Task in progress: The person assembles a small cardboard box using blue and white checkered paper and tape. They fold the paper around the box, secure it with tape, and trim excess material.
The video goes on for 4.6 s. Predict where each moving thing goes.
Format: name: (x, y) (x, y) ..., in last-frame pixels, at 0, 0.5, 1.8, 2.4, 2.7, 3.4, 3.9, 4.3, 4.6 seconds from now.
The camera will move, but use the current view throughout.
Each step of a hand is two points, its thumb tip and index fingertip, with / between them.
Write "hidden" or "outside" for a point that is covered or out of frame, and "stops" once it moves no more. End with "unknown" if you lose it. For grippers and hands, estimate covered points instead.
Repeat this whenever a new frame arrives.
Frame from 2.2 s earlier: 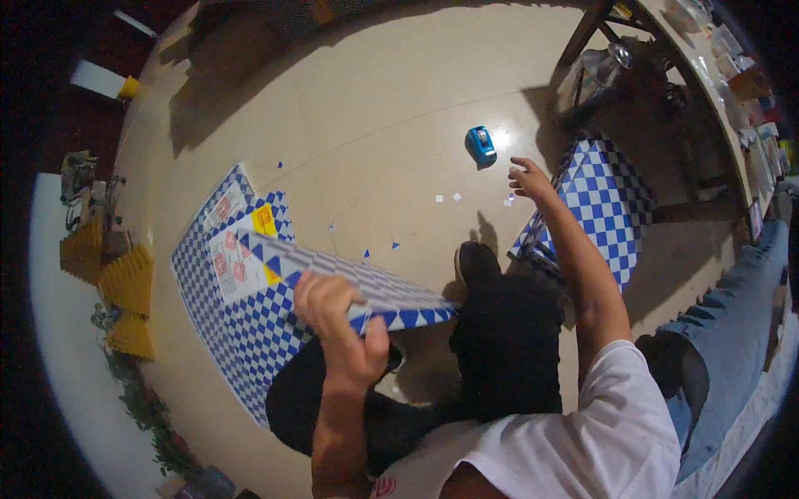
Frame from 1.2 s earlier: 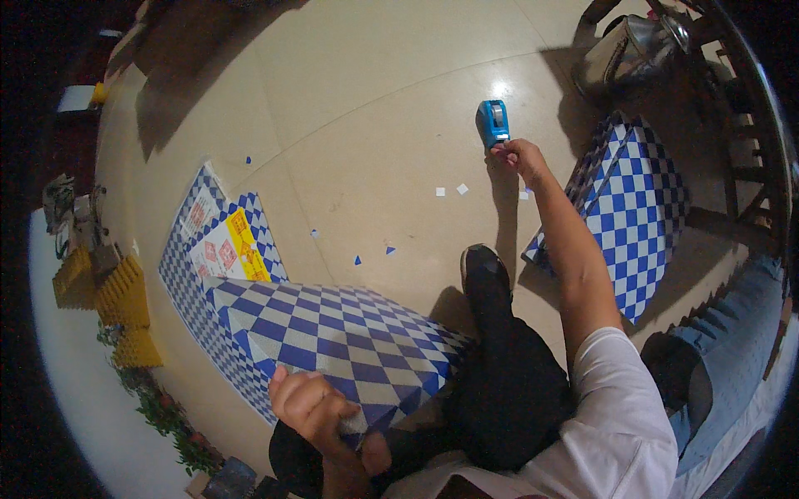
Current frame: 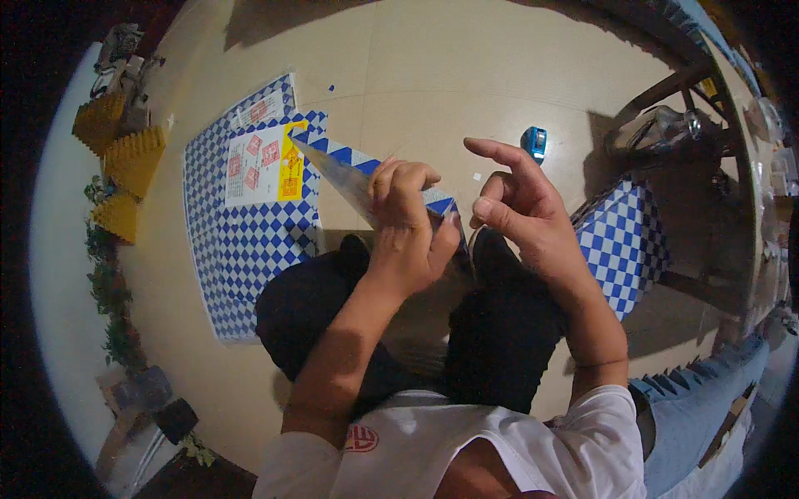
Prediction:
blue and white checkered flat cardboard box: (365, 185) (345, 208) (315, 204) (302, 208) (284, 220) (289, 241) (428, 223) (451, 217) (454, 218)
left hand: (453, 220)/(433, 172) (458, 221)/(431, 174) (445, 244)/(420, 202) (426, 293)/(421, 252) (425, 308)/(403, 264) (166, 204)/(183, 188) (318, 195)/(332, 187) (356, 194)/(347, 186) (396, 202)/(391, 186)
right hand: (476, 205)/(472, 149) (457, 209)/(460, 168) (444, 247)/(439, 206) (436, 284)/(435, 233) (412, 290)/(422, 247) (413, 255)/(363, 220) (481, 206)/(453, 186) (485, 209)/(455, 180) (479, 213)/(448, 194)

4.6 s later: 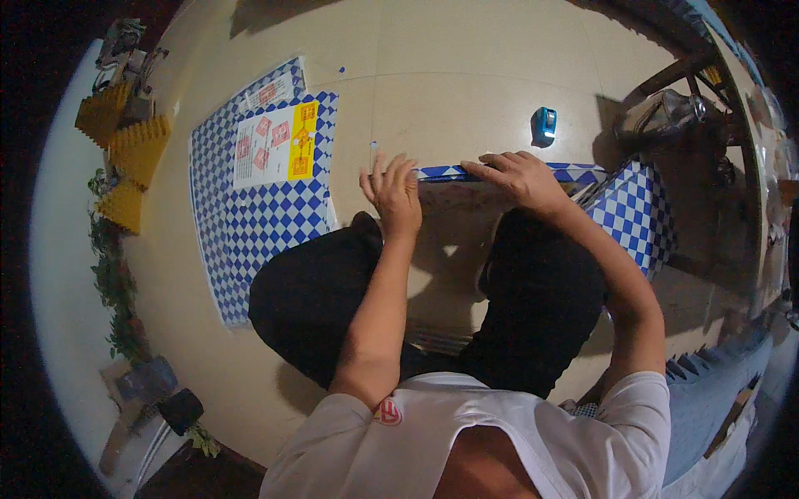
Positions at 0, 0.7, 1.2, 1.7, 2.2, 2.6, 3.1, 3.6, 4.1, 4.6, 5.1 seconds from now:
blue and white checkered flat cardboard box: (472, 187) (484, 180) (492, 186) (475, 203) (435, 234) (427, 241) (434, 245) (445, 255) (452, 260) (454, 261) (446, 266)
left hand: (414, 171)/(408, 156) (435, 175)/(431, 156) (425, 180)/(426, 161) (404, 201)/(402, 184) (374, 196)/(391, 176) (393, 192)/(401, 176) (402, 208)/(393, 204) (422, 219)/(416, 197) (436, 212)/(432, 201) (440, 216)/(441, 206) (430, 223)/(436, 223)
right hand: (496, 183)/(466, 162) (530, 180)/(504, 160) (584, 140)/(600, 120) (499, 154)/(493, 143) (430, 185)/(413, 165) (417, 198)/(407, 182) (439, 205)/(431, 190) (450, 218)/(446, 191) (461, 222)/(446, 204) (456, 218)/(458, 203) (453, 240)/(455, 227)

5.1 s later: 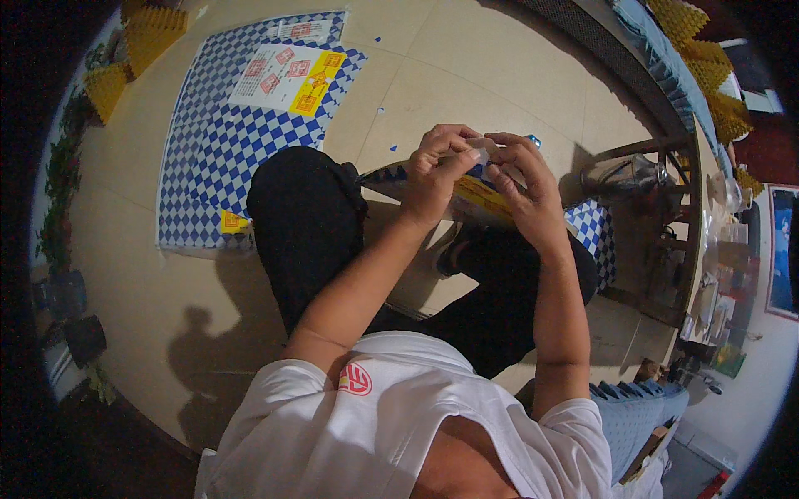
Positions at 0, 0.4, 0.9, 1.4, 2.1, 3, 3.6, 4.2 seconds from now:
blue and white checkered flat cardboard box: (472, 193) (469, 193) (472, 193) (462, 189) (466, 186) (478, 177) (472, 138) (457, 111)
left hand: (472, 155)/(473, 158) (465, 154)/(463, 161) (466, 156)/(464, 158) (459, 150)/(460, 134) (463, 146)/(459, 134) (447, 146)/(452, 124) (459, 92)/(456, 82) (451, 102)/(463, 93)
right hand: (490, 170)/(492, 162) (484, 173)/(489, 164) (486, 173)/(489, 160) (479, 171)/(480, 138) (482, 160)/(487, 145) (543, 152)/(545, 140) (587, 127)/(592, 117) (523, 150)/(531, 140)

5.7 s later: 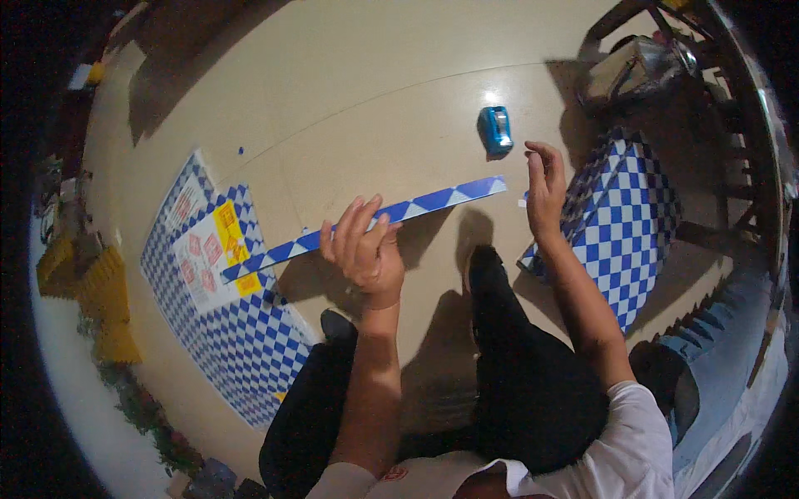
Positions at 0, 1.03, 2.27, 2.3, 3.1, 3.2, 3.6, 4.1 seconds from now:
blue and white checkered flat cardboard box: (372, 222) (373, 220) (361, 214) (361, 214) (355, 221) stops
right hand: (527, 158)/(533, 141) (505, 148)/(506, 149) (467, 178)/(470, 189) (466, 179)/(469, 191) (471, 186)/(473, 201) (476, 190)/(479, 203) (469, 181)/(471, 198) (470, 181)/(480, 199)

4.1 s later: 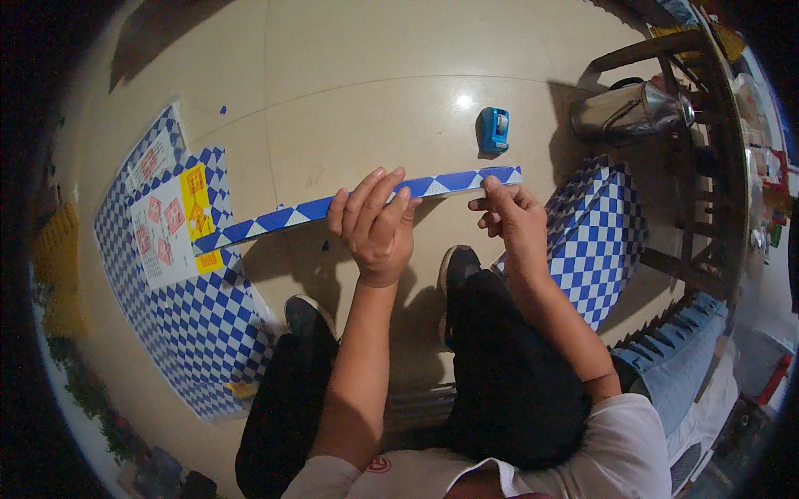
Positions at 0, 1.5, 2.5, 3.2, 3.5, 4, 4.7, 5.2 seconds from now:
blue and white checkered flat cardboard box: (362, 202) (326, 208) (456, 156) (382, 188) (364, 193) (378, 189) (373, 193) (447, 188)
left hand: (414, 197)/(410, 194) (404, 206)/(404, 199) (356, 168)/(344, 129) (291, 198)/(281, 161) (285, 204)/(279, 162) (276, 202)/(263, 153) (285, 187)/(263, 169) (258, 193)/(235, 179)
right hand: (488, 179)/(490, 198) (487, 192)/(479, 174) (530, 175)/(559, 123) (444, 192)/(380, 176) (418, 199)/(353, 171) (398, 211)/(334, 183) (273, 183)/(253, 169) (237, 192)/(248, 163)

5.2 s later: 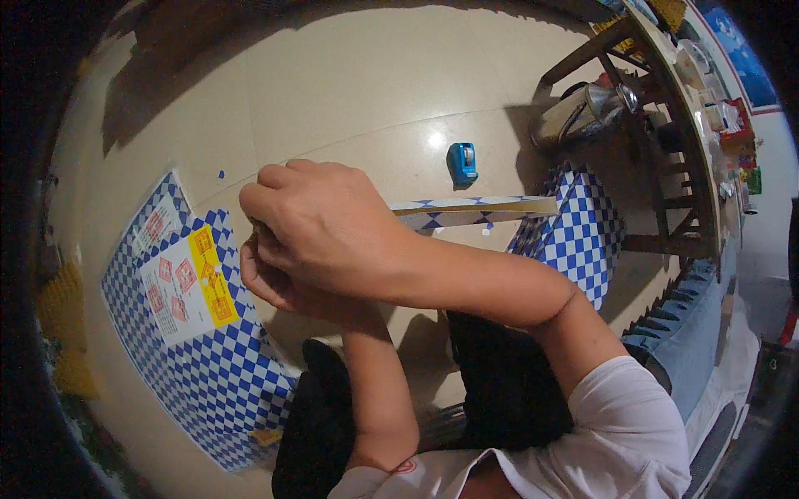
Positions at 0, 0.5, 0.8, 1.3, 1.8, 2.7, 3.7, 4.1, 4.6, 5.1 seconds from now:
blue and white checkered flat cardboard box: (418, 216) (415, 215) (360, 214) (339, 235) (394, 196) (392, 194) (404, 212) (392, 216) (379, 199) (362, 202)
left hand: (280, 238)/(257, 231) (288, 226)/(261, 227) (289, 224)/(269, 219) (282, 227)/(267, 215) (272, 214)/(268, 194) (214, 196)/(214, 177) (474, 259)/(465, 238) (454, 257)/(450, 244) (435, 274)/(438, 261) (424, 284)/(420, 266)
right hand: (267, 237)/(273, 215) (278, 219)/(272, 206) (289, 213)/(289, 192) (313, 215)/(292, 192) (426, 186)/(416, 163) (519, 201)/(506, 157) (483, 244)/(475, 216) (464, 250)/(462, 222) (453, 264)/(444, 242) (447, 276)/(437, 253)

